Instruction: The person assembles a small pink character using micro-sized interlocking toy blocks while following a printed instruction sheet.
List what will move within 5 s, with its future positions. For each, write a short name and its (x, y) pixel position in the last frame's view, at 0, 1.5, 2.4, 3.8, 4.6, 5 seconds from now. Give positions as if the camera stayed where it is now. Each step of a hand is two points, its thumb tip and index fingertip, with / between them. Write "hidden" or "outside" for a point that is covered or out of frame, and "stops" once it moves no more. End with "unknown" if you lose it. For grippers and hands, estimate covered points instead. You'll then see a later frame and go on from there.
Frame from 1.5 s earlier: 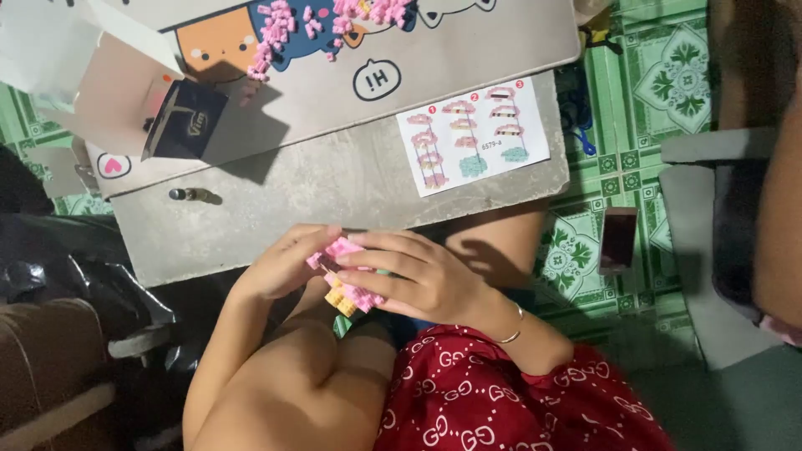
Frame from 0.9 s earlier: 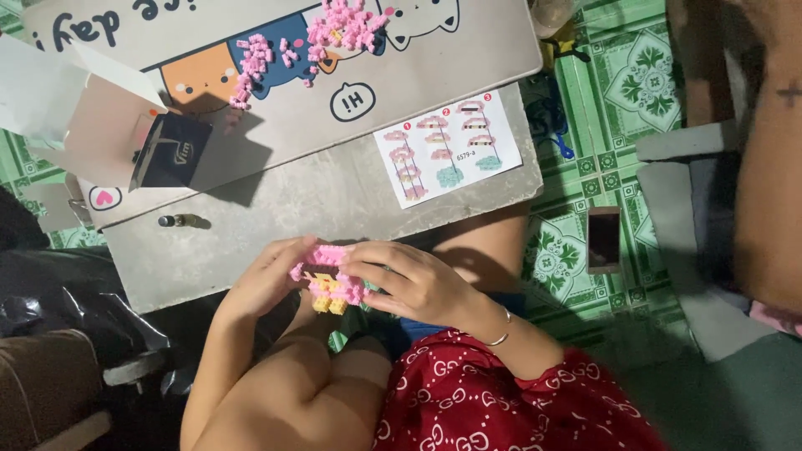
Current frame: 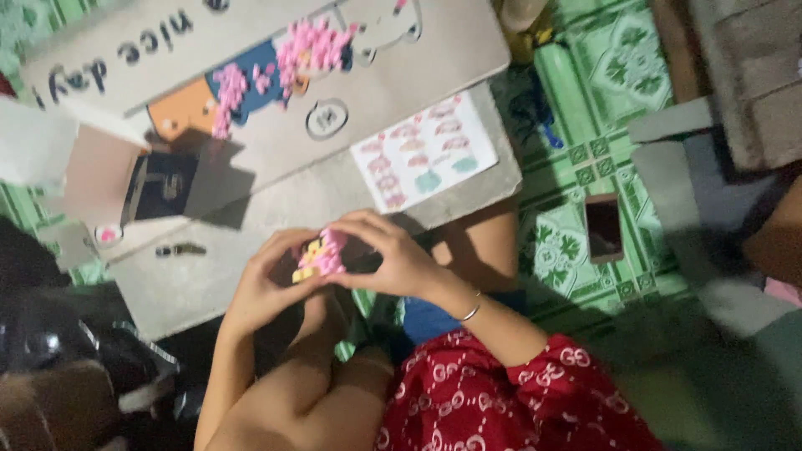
pink and yellow block figure: (321, 257) (319, 236) (305, 224) (316, 202) (320, 331) (388, 387)
left hand: (326, 283)/(317, 238) (324, 268)/(307, 210) (306, 253)/(297, 203) (298, 227)/(288, 179) (335, 366)/(287, 310) (334, 445)/(366, 389)
right hand: (331, 280)/(327, 229) (322, 256)/(326, 203) (312, 243)/(314, 198) (333, 230)/(319, 168) (351, 337)/(329, 304) (423, 375)/(432, 362)

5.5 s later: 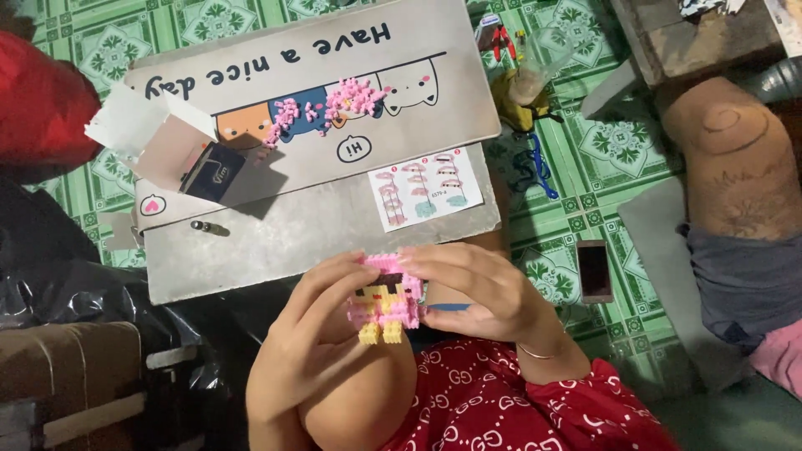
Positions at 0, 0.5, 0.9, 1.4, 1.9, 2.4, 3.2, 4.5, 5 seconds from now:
pink and yellow block figure: (383, 299) (373, 311) (365, 323) (365, 335) (355, 342) (341, 362) (355, 335) (356, 328) (355, 328)
left hand: (382, 334)/(373, 277) (373, 350)/(355, 290) (360, 351)/(360, 290) (361, 360)/(362, 300) (343, 373)/(339, 311) (347, 385)/(352, 318) (347, 359)/(327, 294) (364, 373)/(342, 339) (366, 373)/(335, 341)
right hand: (413, 314)/(415, 266) (399, 326)/(401, 284) (379, 358)/(373, 308) (381, 375)/(377, 337) (375, 371)/(381, 324) (377, 386)/(360, 351) (371, 374)/(370, 325) (376, 375)/(367, 342) (382, 375)/(364, 348)

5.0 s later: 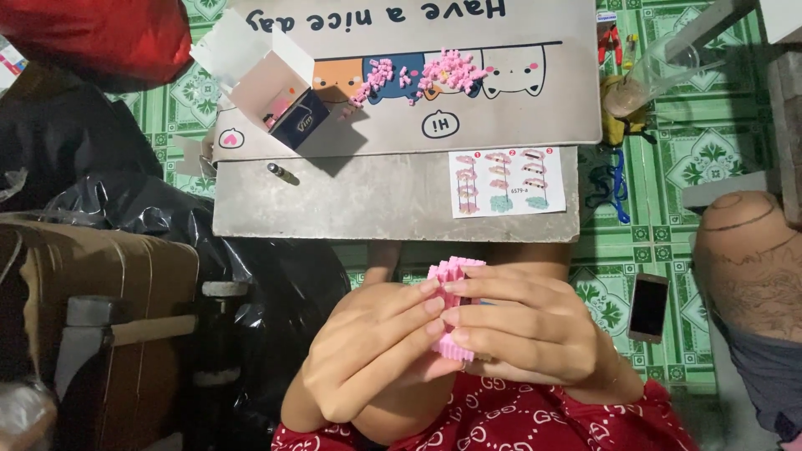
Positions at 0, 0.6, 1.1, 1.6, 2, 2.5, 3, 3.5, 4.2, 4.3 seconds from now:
pink and yellow block figure: (455, 311) (458, 352) (458, 338) (452, 338) (453, 339) (449, 345) (454, 339) (425, 317) (331, 199) (336, 181)
left hand: (457, 359)/(441, 320) (446, 381)/(429, 350) (444, 385)/(435, 307) (434, 385)/(413, 303) (434, 390)/(418, 299) (434, 390)/(414, 308) (420, 391)/(395, 306) (398, 369)/(364, 293) (326, 198)/(302, 189) (346, 187)/(324, 179)
right hand: (470, 365)/(461, 333) (474, 373)/(467, 341) (453, 376)/(463, 317) (447, 376)/(445, 318) (449, 372)/(456, 313) (451, 379)/(453, 324) (479, 379)/(513, 316) (536, 416)/(520, 405) (588, 264)/(586, 261) (554, 229)/(537, 218)

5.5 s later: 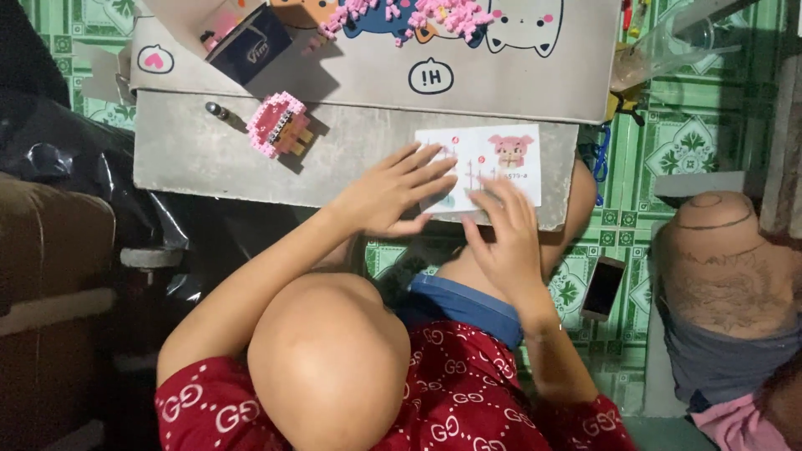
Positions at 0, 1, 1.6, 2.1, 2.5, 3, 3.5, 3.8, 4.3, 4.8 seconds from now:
printed instruction sheet: (479, 169) (485, 157) stops
pile of loose pink micro blocks: (420, 15) (420, 15) (420, 15) (420, 15) (420, 15) (426, 15) (409, 19) (385, 22) (371, 24) (371, 24)
left hand: (431, 219)/(456, 178) (396, 104)/(403, 108) (399, 123)/(410, 104) (400, 127)/(410, 104) (400, 120)/(401, 87) (348, 3)/outside (349, 5)/(364, 32) (347, 73)/(342, 28) (357, 38)/(355, 25) (407, 144)/(413, 140)
right hand: (461, 220)/(468, 193) (462, 185)/(487, 137) (517, 114)/(532, 90) (500, 54)/(488, 22) (471, 62)/outside outside (445, 14)/outside (418, 35)/(409, 34) (410, 36)/(406, 34) (414, 31)/(416, 31)

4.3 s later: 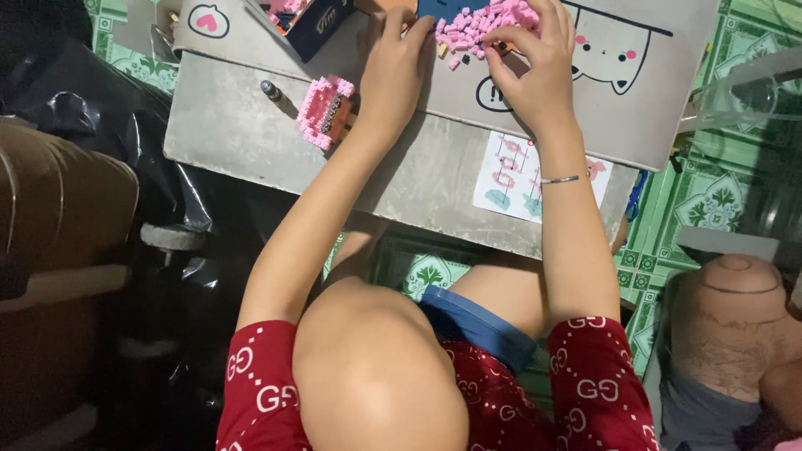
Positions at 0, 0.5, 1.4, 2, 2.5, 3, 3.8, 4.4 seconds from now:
small pink micro block: hidden (467, 155) (462, 151) (461, 150) (446, 145) stops
small pink micro block: hidden hidden hidden (506, 90) (526, 112) (474, 148) (472, 149) (451, 147)
left hand: (430, 35)/(430, 21) (465, 160)/(470, 156) (460, 156)/(464, 147) (460, 152)/(462, 146) (443, 149)/(444, 143) (445, 151)/(446, 146) (445, 152)/(445, 146) (442, 151)/(439, 148)
right hand: (488, 44)/(486, 41) (493, 39)/(496, 39) (509, 96)/(509, 78) (507, 91)/(508, 91) (528, 120)/(529, 114) (473, 153)/(475, 146) (488, 88)/(485, 94) (455, 150)/(453, 150)

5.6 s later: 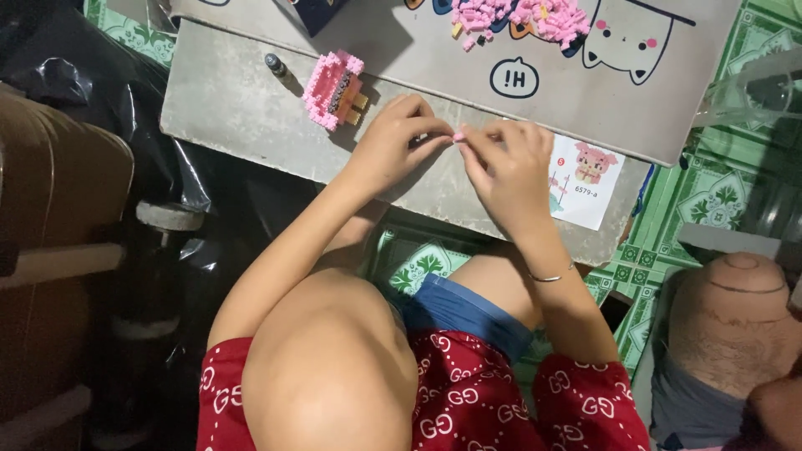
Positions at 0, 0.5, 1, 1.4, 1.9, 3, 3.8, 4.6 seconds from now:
small pink micro block: (461, 135) (482, 137) (476, 137) (475, 137) stops
left hand: (448, 139)/(448, 133) (469, 141)/(464, 133) stops
right hand: (462, 144)/(460, 134) (484, 143)/(485, 134) (474, 139)/(477, 136) (473, 137)/(476, 134) (477, 143)/(479, 143) (495, 37)/(485, 31) (522, 29)/(525, 10) (526, 26)/(521, 21)

